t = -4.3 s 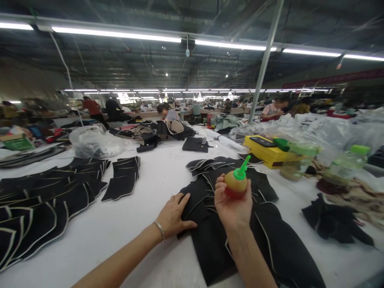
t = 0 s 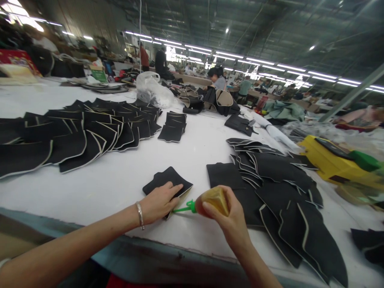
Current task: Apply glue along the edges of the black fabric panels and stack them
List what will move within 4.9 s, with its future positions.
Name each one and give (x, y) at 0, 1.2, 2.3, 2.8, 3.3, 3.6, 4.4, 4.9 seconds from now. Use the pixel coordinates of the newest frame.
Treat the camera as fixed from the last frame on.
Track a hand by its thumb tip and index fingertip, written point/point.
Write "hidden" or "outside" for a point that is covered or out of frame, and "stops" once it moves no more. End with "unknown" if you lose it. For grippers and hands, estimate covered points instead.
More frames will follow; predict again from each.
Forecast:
glue squeeze bottle with green nozzle: (212, 202) (225, 193) (266, 189) (281, 194) (296, 200) (302, 200) (289, 196) (258, 190)
black fabric panel: (167, 186) (167, 188) (173, 198) (172, 160) (171, 134) stops
black fabric panel: (223, 176) (223, 176) (223, 176) (223, 176) (223, 176) (227, 178) (178, 203) (172, 201)
left hand: (179, 196)/(183, 186) (179, 197)/(183, 187) (164, 184)/(158, 182) unknown
right hand: (204, 203)/(213, 192) (214, 196)/(227, 184) (275, 185)/(249, 176) unknown

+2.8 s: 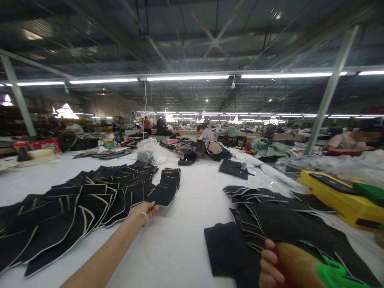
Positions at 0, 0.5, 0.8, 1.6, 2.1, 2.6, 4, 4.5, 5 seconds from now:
glue squeeze bottle with green nozzle: (291, 273) (313, 281) (317, 281) (300, 276) (260, 271) (259, 271) outside (230, 280) outside
black fabric panel: (163, 229) (164, 194) stops
black fabric panel: (226, 248) (226, 248) (229, 247) outside outside outside outside stops

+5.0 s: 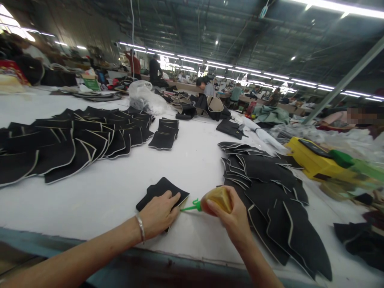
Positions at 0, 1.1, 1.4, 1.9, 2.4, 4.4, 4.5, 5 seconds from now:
glue squeeze bottle with green nozzle: (217, 202) (210, 211) (207, 214) (216, 203) (219, 199) (275, 204) (276, 202) (287, 209)
black fabric panel: (163, 198) (162, 198) (163, 198) (164, 197) (162, 199) (164, 141) (165, 140) (167, 142)
left hand: (177, 204)/(181, 195) (177, 205)/(180, 193) (176, 205)/(181, 194) (176, 205)/(181, 194) (176, 205)/(180, 194) (164, 147)/(164, 152) (170, 149)/(168, 153) (215, 181)/(212, 174)
right hand: (208, 198)/(217, 190) (204, 210)/(211, 198) (203, 212)/(210, 199) (209, 204)/(216, 192) (212, 202)/(220, 191) (279, 207)/(256, 188) (280, 206)/(259, 189) (290, 211)/(269, 193)

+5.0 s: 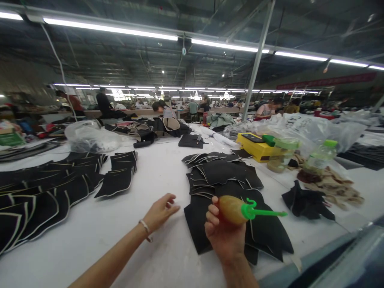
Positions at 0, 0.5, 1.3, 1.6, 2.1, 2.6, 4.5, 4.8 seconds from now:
glue squeeze bottle with green nozzle: (233, 210) (238, 211) (229, 212) (228, 213) (229, 211) (225, 210) (223, 212) (221, 211)
black fabric panel: (198, 225) (176, 223) (126, 283) (126, 283) (126, 283) (126, 283) (126, 283) (131, 275)
left hand: (178, 205)/(175, 199) (167, 210)/(162, 212) (200, 225)/(198, 238) (197, 236)/(194, 252) unknown
right hand: (235, 211)/(218, 200) (243, 212)/(223, 200) (236, 209)/(215, 203) (235, 209)/(212, 204) (237, 205)/(215, 202) (234, 205)/(212, 201) (234, 204)/(208, 202) (232, 202)/(208, 204)

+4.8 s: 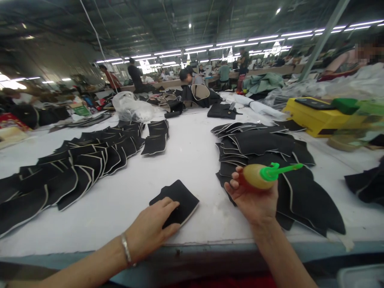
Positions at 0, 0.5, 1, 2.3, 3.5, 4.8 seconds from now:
glue squeeze bottle with green nozzle: (258, 176) (259, 177) (246, 178) (195, 172) (200, 173) (198, 186)
black fabric panel: (176, 204) (178, 202) (163, 190) (146, 190) stops
left hand: (174, 220)/(180, 205) (177, 223)/(182, 209) (172, 199)/(175, 199) (170, 192)/(178, 189) (169, 193)/(178, 185) (171, 194)/(177, 185)
right hand: (274, 170)/(243, 168) (275, 170)/(243, 168) (258, 172)/(236, 170) (187, 178)/(193, 160) (191, 179)/(200, 163) (191, 193)/(197, 176)

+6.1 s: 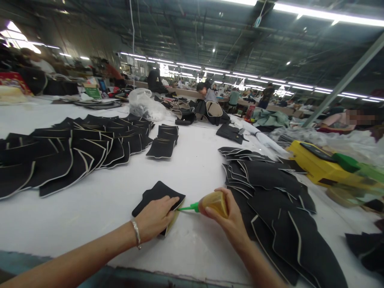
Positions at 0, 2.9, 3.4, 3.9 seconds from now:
glue squeeze bottle with green nozzle: (214, 205) hidden hidden (269, 216)
black fabric panel: (159, 203) hidden (161, 206) (163, 229)
left hand: (173, 209)/(180, 198) (203, 201)/(201, 192) (145, 233)/(155, 230) (169, 233)/(179, 201)

